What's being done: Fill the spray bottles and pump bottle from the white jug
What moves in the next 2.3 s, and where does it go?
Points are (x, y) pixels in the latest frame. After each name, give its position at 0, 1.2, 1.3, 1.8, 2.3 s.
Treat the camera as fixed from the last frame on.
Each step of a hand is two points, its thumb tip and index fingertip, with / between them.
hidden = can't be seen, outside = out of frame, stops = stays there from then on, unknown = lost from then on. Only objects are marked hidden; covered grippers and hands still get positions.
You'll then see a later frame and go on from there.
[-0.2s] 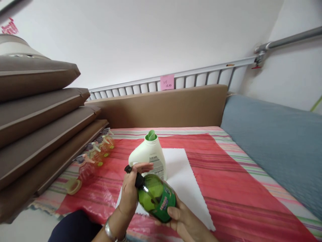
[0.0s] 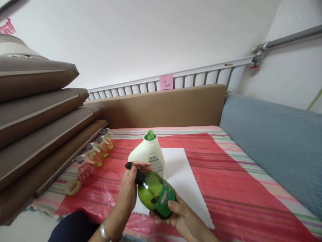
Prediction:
black pump head with tube: (135, 172) (138, 169) (138, 168) stops
left hand: (134, 166)/(146, 166) (143, 177)/(145, 164) (141, 180)/(145, 161) (143, 175)/(144, 163) (143, 172)/(139, 155)

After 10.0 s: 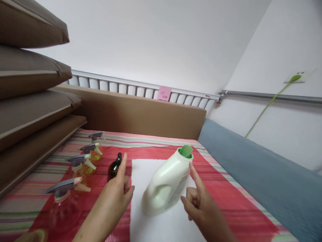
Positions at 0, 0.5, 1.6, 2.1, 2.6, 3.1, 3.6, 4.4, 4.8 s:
dark green pump bottle: (114, 171) (114, 171) (114, 171) (114, 171) (114, 171) (114, 171) (114, 171) (116, 171) (122, 171)
right hand: (182, 194)/(192, 167) (183, 195)/(192, 168) (180, 193)/(189, 168) (246, 212)/(203, 202) (237, 194)/(218, 223) (204, 177)/(198, 206) (197, 176)/(195, 205) (113, 161)/(117, 157) (118, 161)/(119, 160)

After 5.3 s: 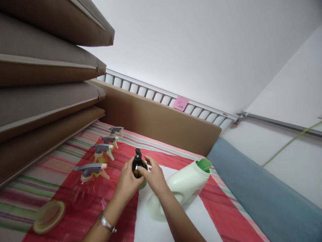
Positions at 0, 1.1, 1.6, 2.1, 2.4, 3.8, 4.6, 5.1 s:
white detergent jug with green spout: (184, 186) (184, 186) (184, 186) (184, 186) (184, 186) hidden outside (228, 235)
dark green pump bottle: (139, 172) (145, 215) (142, 206) (144, 232) (144, 213) (150, 194) (157, 197) (157, 197)
black pump head with tube: (138, 155) (146, 172) (139, 171) (120, 167) (137, 176) (148, 176) (154, 181) (154, 183)
left hand: (143, 172)/(137, 157) (150, 184)/(150, 178) (149, 179)/(146, 169) (130, 161)/(129, 166) (145, 182)/(145, 181) (154, 183)/(150, 180) (161, 191)/(159, 181) (160, 192)/(159, 182)
right hand: (141, 167)/(144, 157) (148, 235)/(146, 186) (139, 222)/(150, 183) outside/(153, 206) (137, 235)/(158, 196) unknown

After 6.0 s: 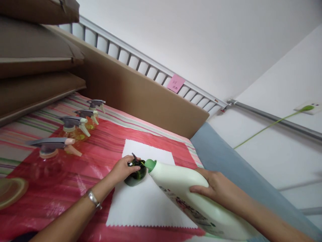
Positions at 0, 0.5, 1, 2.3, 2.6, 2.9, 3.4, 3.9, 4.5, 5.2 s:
right hand: (190, 185)/(189, 178) (191, 183)/(191, 175) (191, 182)/(192, 173) (192, 181)/(195, 173) unknown

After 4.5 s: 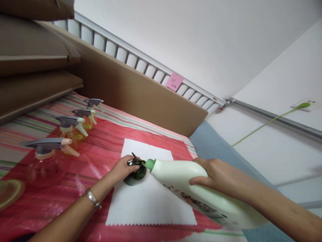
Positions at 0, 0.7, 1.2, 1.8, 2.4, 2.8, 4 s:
white detergent jug with green spout: (198, 191) (198, 190) (198, 190) (198, 191) (194, 179) (169, 150) (168, 151)
black pump head with tube: (134, 159) (134, 159) (133, 159) (134, 159) (133, 159) (133, 159) (148, 185)
left hand: (139, 166)/(140, 158) (139, 166)/(140, 158) (139, 165)/(140, 158) (139, 165)/(140, 158) (140, 164)/(139, 157) (140, 164)/(139, 157) (155, 191)/(156, 169)
right hand: (191, 179)/(196, 173) (191, 179)/(195, 172) (190, 179)/(194, 171) (191, 180)/(193, 172) (206, 170)/(208, 173) (175, 155)/(176, 158) (139, 199)/(141, 180)

